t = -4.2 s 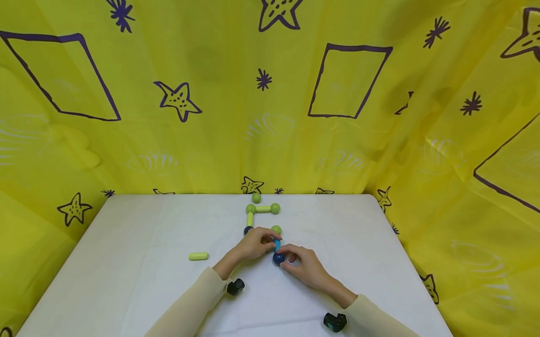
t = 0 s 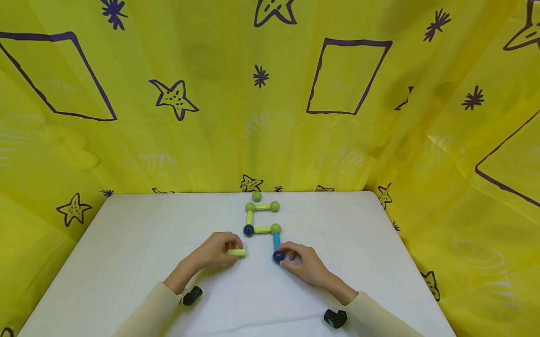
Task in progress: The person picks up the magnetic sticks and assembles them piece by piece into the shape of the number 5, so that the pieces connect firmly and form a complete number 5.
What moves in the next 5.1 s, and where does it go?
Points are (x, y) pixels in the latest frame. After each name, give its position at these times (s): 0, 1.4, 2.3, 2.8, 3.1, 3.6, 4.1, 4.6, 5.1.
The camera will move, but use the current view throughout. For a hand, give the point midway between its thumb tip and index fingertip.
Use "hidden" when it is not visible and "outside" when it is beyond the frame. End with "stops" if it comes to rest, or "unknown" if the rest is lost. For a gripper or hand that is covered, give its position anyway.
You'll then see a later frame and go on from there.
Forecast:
light green magnetic stick: (236, 252) (263, 256) stops
left hand: (242, 255) (269, 259) (269, 235) (260, 201) (259, 194) stops

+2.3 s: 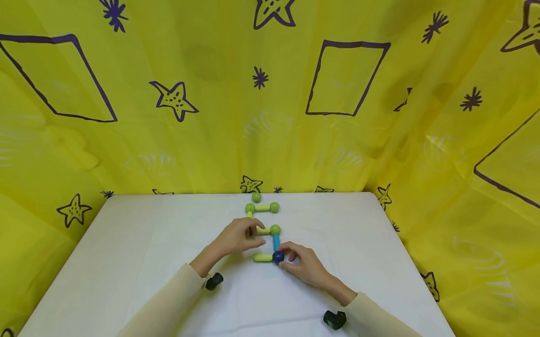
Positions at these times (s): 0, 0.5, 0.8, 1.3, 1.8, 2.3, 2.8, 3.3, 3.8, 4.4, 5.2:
green magnetic ball: (256, 198) (256, 198) (256, 198) (256, 197) (257, 197) (257, 198) (258, 196) (255, 194) (245, 212) (242, 243) (245, 256)
left hand: (268, 236) (260, 202) (259, 195) (262, 193) (263, 196) (262, 197) (263, 196) (259, 195) (250, 213) (246, 245) (250, 259)

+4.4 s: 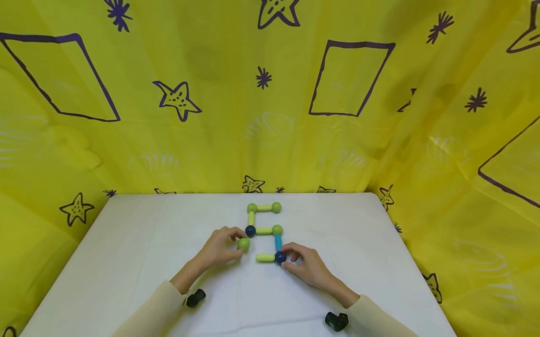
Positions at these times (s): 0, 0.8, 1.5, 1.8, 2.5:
green magnetic ball: (244, 243) (247, 256) stops
left hand: (248, 245) (252, 259) stops

